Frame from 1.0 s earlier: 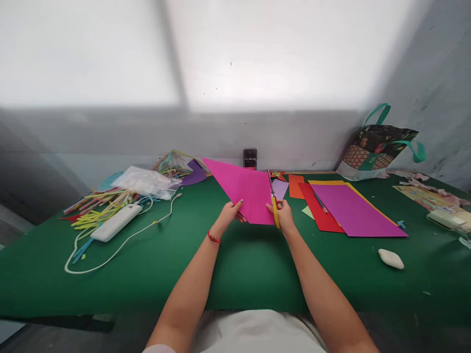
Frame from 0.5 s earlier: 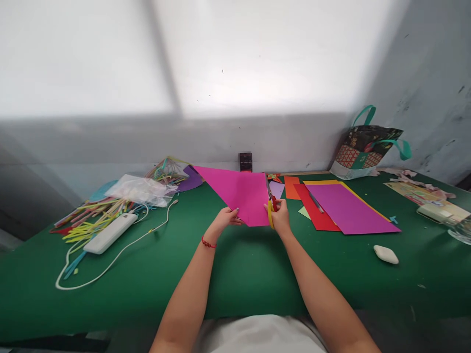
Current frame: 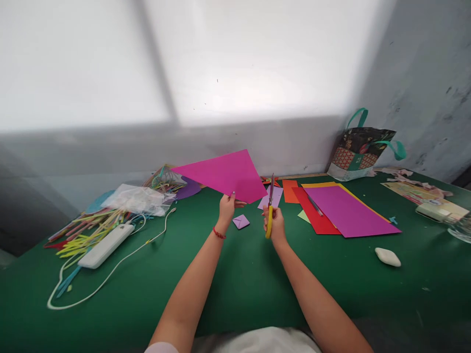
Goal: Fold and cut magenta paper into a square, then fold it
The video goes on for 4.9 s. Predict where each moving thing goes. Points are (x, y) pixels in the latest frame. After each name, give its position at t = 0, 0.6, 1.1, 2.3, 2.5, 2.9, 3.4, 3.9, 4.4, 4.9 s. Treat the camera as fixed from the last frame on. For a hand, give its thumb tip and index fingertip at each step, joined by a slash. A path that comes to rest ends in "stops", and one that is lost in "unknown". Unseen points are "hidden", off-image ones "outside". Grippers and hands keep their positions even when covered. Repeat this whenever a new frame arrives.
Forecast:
folded magenta paper sheet: (227, 175) (205, 159) (230, 171) (232, 178) (237, 185) (228, 189) (223, 191) (219, 188) (213, 179) (223, 189)
scissors with yellow and red handles: (270, 211) (253, 231) (256, 230) (259, 235) (263, 240) (265, 242) (261, 234) (262, 238) (260, 236) (264, 233)
left hand: (237, 189)/(236, 193) (225, 183)/(221, 184) (240, 193)/(238, 193) (242, 195)/(240, 197) (244, 200)/(244, 206) (243, 205)/(246, 219) (239, 206)/(238, 209) (236, 204)/(235, 207) (234, 202)/(237, 205) (244, 209)/(246, 214)
right hand: (264, 205)/(268, 211) (247, 226)/(250, 236) (248, 225)/(251, 236) (251, 228)/(252, 242) (257, 232)/(255, 249) (261, 235)/(263, 253) (256, 227)/(257, 245) (258, 232)/(258, 248) (254, 233)/(255, 242) (256, 228)/(258, 241)

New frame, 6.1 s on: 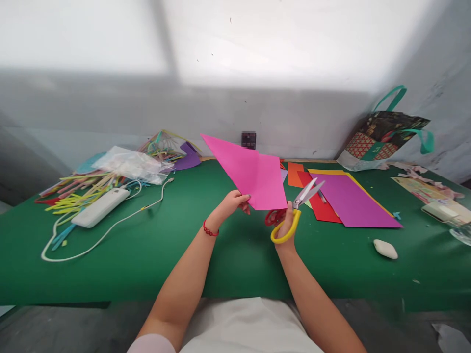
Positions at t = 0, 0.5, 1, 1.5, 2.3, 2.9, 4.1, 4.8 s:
folded magenta paper sheet: (252, 176) (253, 168) (238, 126) (247, 131) (252, 138) stops
scissors with yellow and red handles: (293, 210) (291, 210) (261, 212) (264, 212) stops
left hand: (255, 198)/(247, 205) (254, 186)/(247, 195) (249, 157)/(248, 166) (258, 168)/(253, 175) (261, 172)/(256, 179) stops
right hand: (291, 203)/(281, 212) (277, 202)/(278, 210) (252, 209)/(256, 217) (254, 208)/(256, 217) (255, 208)/(257, 218) (256, 207)/(257, 218) stops

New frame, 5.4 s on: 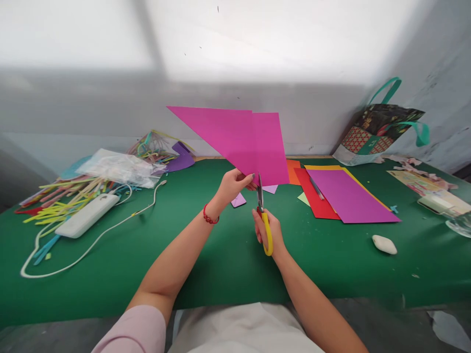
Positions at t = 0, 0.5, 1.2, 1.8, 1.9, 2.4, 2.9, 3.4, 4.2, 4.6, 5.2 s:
folded magenta paper sheet: (243, 140) (242, 135) (238, 141) (241, 154) (241, 153) (239, 153) (240, 153) (246, 153) (246, 148) (251, 151) (251, 154)
left hand: (256, 175)/(252, 180) (255, 175)/(252, 179) (253, 175)/(249, 184) (257, 188)/(251, 198) (256, 188)/(250, 198) (255, 188)/(244, 199) (254, 188)/(243, 198) (256, 176)/(250, 191) (257, 179)/(249, 194) (260, 184)/(251, 198) (262, 183)/(252, 198)

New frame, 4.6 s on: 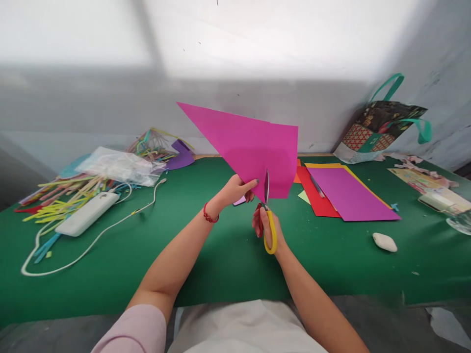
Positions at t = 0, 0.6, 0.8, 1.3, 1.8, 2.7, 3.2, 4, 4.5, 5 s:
folded magenta paper sheet: (252, 149) (251, 152) (251, 151) (251, 151) (251, 151) (250, 158) (249, 157) (255, 163) stops
left hand: (260, 182)/(252, 196) (262, 181)/(252, 196) (261, 182)/(253, 197) (262, 182)/(253, 195) (261, 182)/(253, 197) (256, 182)/(252, 187) (255, 174)/(253, 167) (263, 183)/(258, 183) stops

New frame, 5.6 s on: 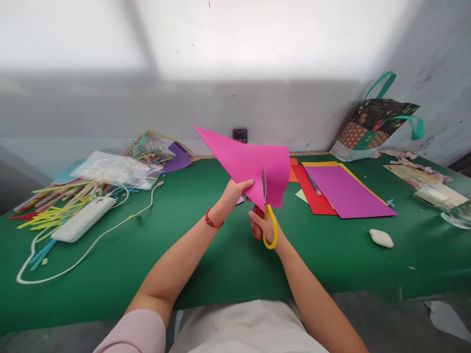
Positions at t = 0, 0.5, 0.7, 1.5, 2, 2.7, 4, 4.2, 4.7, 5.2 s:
folded magenta paper sheet: (250, 167) (239, 172) (237, 174) (235, 173) (235, 173) (241, 176) (242, 180) stops
left hand: (256, 182)/(252, 180) (251, 188)/(246, 192) (249, 189)/(244, 194) (248, 190)/(244, 195) (248, 190)/(244, 194) (253, 195)/(249, 199) stops
right hand: (250, 209)/(255, 223) (252, 209)/(251, 220) (251, 209)/(251, 221) (252, 210)/(252, 222) (251, 209)/(251, 223) (253, 208)/(247, 215) (257, 204)/(256, 217) stops

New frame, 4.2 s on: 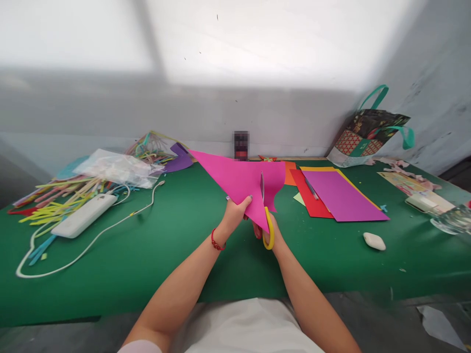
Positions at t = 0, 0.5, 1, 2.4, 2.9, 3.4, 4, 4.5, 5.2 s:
folded magenta paper sheet: (243, 181) (243, 182) (242, 182) (245, 190) (245, 190) (245, 191) (244, 190) (243, 187) (207, 180)
scissors with yellow and red handles: (266, 209) (266, 209) (266, 210) (269, 208) (270, 209) (270, 209) (269, 209) (269, 212) (270, 198)
rectangular magenta paper strip: hidden hidden hidden hidden hidden hidden (278, 201) (274, 227) (274, 227)
left hand: (254, 197)/(248, 203) (254, 197)/(249, 204) (254, 197)/(249, 203) (258, 204)/(251, 207) (259, 205)/(252, 210) (259, 206)/(253, 207) (257, 205)/(253, 206) (257, 204)/(251, 208) (221, 188)/(220, 196)
right hand: (255, 207)/(255, 219) (254, 212)/(256, 219) (254, 212)/(255, 220) (260, 200)/(256, 208) (262, 200)/(258, 214) (260, 201)/(259, 215) (261, 206)/(262, 215) (257, 209)/(257, 219) (269, 204)/(273, 205)

